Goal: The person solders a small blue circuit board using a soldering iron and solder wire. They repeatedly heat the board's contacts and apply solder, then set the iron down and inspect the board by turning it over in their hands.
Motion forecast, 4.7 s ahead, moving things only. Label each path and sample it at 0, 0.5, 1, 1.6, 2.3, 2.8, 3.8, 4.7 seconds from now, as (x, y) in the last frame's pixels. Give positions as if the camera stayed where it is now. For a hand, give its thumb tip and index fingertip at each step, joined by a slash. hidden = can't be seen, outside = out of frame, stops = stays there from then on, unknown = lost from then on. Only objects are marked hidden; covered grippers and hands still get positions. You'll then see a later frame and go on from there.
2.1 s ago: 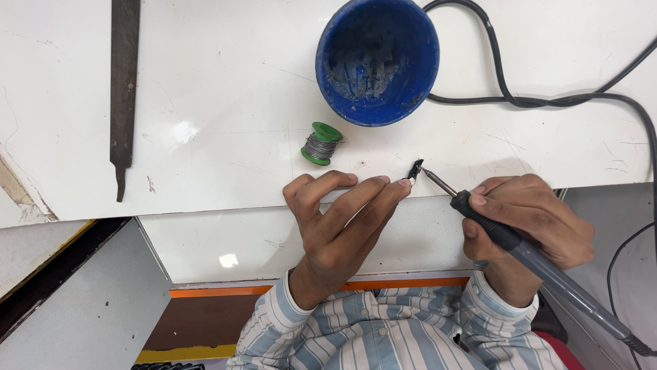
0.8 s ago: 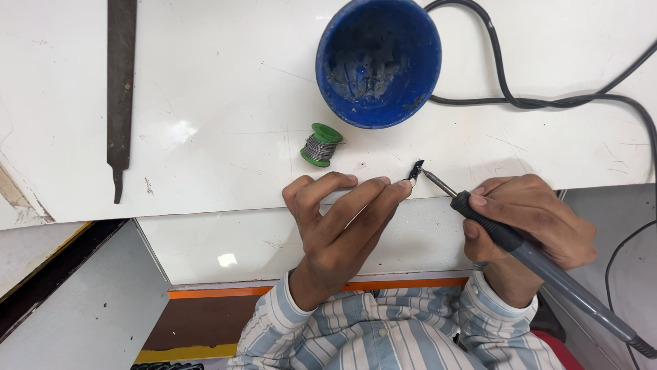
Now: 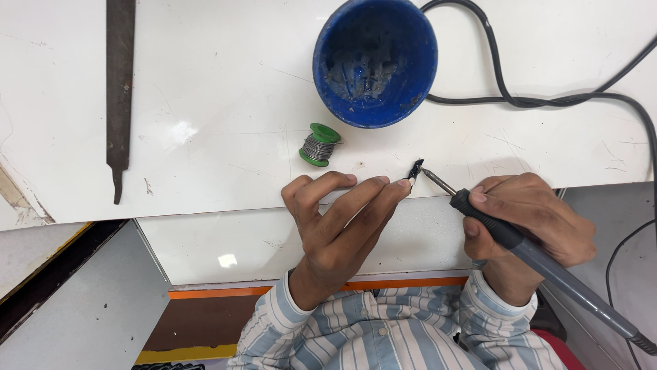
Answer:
grey soldering iron: (532, 254) (532, 255) (533, 256) (540, 307) (537, 335) (534, 331) (529, 320) (565, 362)
small blue circuit board: (414, 171) (414, 172) (412, 170) (401, 171) (399, 184) (397, 184) (395, 186) (371, 181)
left hand: (403, 204)/(403, 191) (403, 206)/(403, 193) (401, 206)/(403, 194) (403, 238)/(404, 229) (399, 273)/(400, 265) (395, 266)/(397, 260) (393, 253)/(394, 244) (299, 344)/(294, 335)
right hand: (464, 202)/(482, 197) (466, 202)/(484, 197) (471, 207)/(488, 200) (471, 246)/(492, 236) (468, 281)/(484, 273) (466, 278)/(485, 271) (462, 267)/(479, 257) (543, 355)/(546, 308)

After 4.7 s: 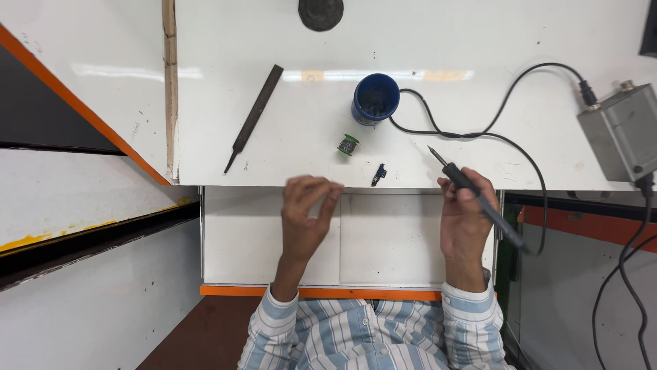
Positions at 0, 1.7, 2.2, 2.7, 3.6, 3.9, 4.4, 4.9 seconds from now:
grey soldering iron: (478, 199) hidden hidden outside stops
small blue circuit board: (379, 175) (379, 175) (379, 175) (379, 175) (379, 175) (382, 176) (425, 227) (432, 211)
left hand: (342, 196)/(340, 189) (340, 214)/(339, 211) (341, 218)/(335, 214) (333, 199)/(319, 189) (373, 194)/(360, 177) (370, 193)/(353, 171) (355, 190)/(350, 182) (380, 193)/(374, 180)

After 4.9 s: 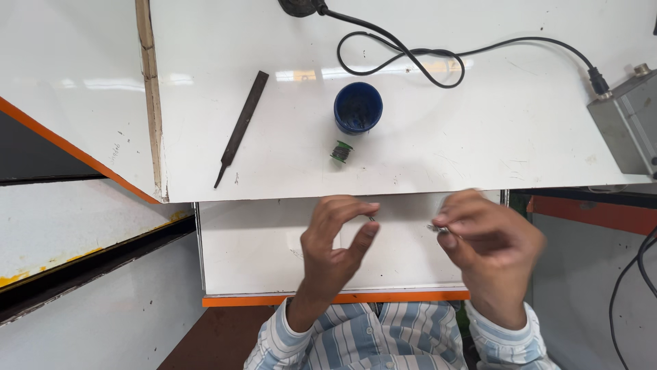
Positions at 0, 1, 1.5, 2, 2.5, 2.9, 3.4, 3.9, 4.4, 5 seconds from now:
small blue circuit board: (438, 228) (421, 227) (406, 253) (321, 222) (340, 220) (338, 207) (330, 205) (325, 203) (350, 209) (367, 221)
small metal craft blade: (374, 227) (374, 227) (374, 227) (375, 222) (403, 219) (389, 173) (376, 167) (371, 172) (387, 194) (393, 209)
left hand: (379, 222)/(371, 207) (417, 245)/(404, 244) (395, 264)/(390, 253) (316, 236)/(313, 230) (332, 231)/(331, 227) (332, 217)/(330, 212) (322, 218)/(318, 213) (312, 213)/(315, 209) (336, 216)/(335, 220) (353, 230)/(349, 235)
right hand: (441, 239)/(455, 233) (431, 247)/(437, 239) (407, 265)/(414, 257) (373, 234)/(374, 219) (403, 227)/(403, 217) (387, 188)/(390, 179) (368, 183)/(365, 171) (364, 186)/(361, 177) (378, 207)/(379, 195) (385, 227)/(381, 224)

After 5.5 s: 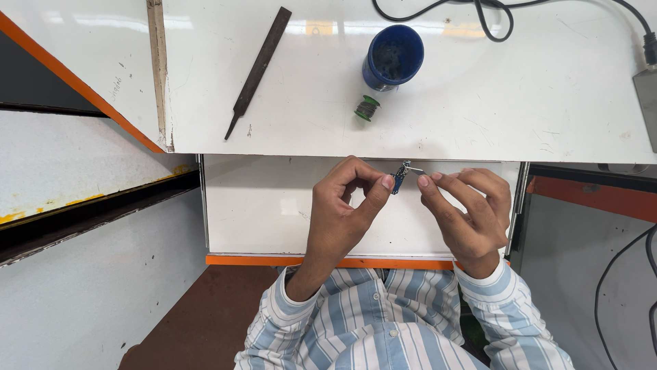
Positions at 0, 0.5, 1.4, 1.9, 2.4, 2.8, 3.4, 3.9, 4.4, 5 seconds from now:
grey soldering iron: hidden hidden hidden hidden outside (542, 91) (521, 101) (519, 103) stops
small blue circuit board: (399, 177) (407, 178) (368, 151) (345, 136) (363, 143) (403, 127) stops
small metal craft blade: (417, 171) (416, 180) (431, 95) stops
left hand: (391, 181)/(386, 186) (395, 180)/(390, 186) (359, 159)/(358, 164) (338, 145)/(337, 148) (356, 149)/(350, 147) (399, 135)/(387, 136) (396, 139)/(385, 116) (398, 137)/(391, 120) stops
right hand: (420, 187)/(421, 180) (419, 192)/(423, 189) (461, 120)/(453, 99) unknown

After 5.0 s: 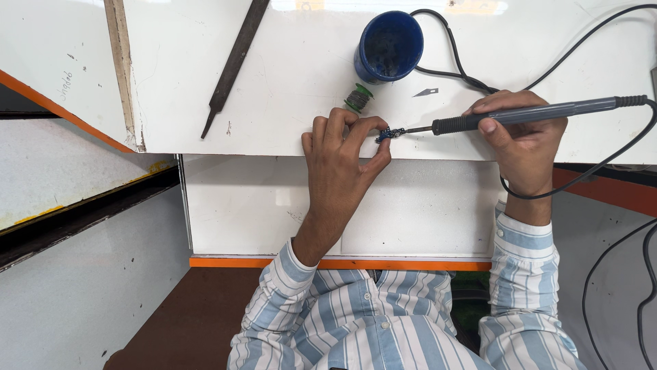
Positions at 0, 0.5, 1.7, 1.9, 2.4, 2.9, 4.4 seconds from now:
grey soldering iron: (516, 115) (515, 119) (515, 122) (515, 122) (515, 124) (513, 127) (512, 134)
right hand: (480, 122)/(485, 116) (478, 123)/(483, 119) (478, 124)/(483, 120) (478, 125)/(483, 121) (478, 126)/(482, 122) (474, 129)/(482, 122) (472, 134)/(480, 126)

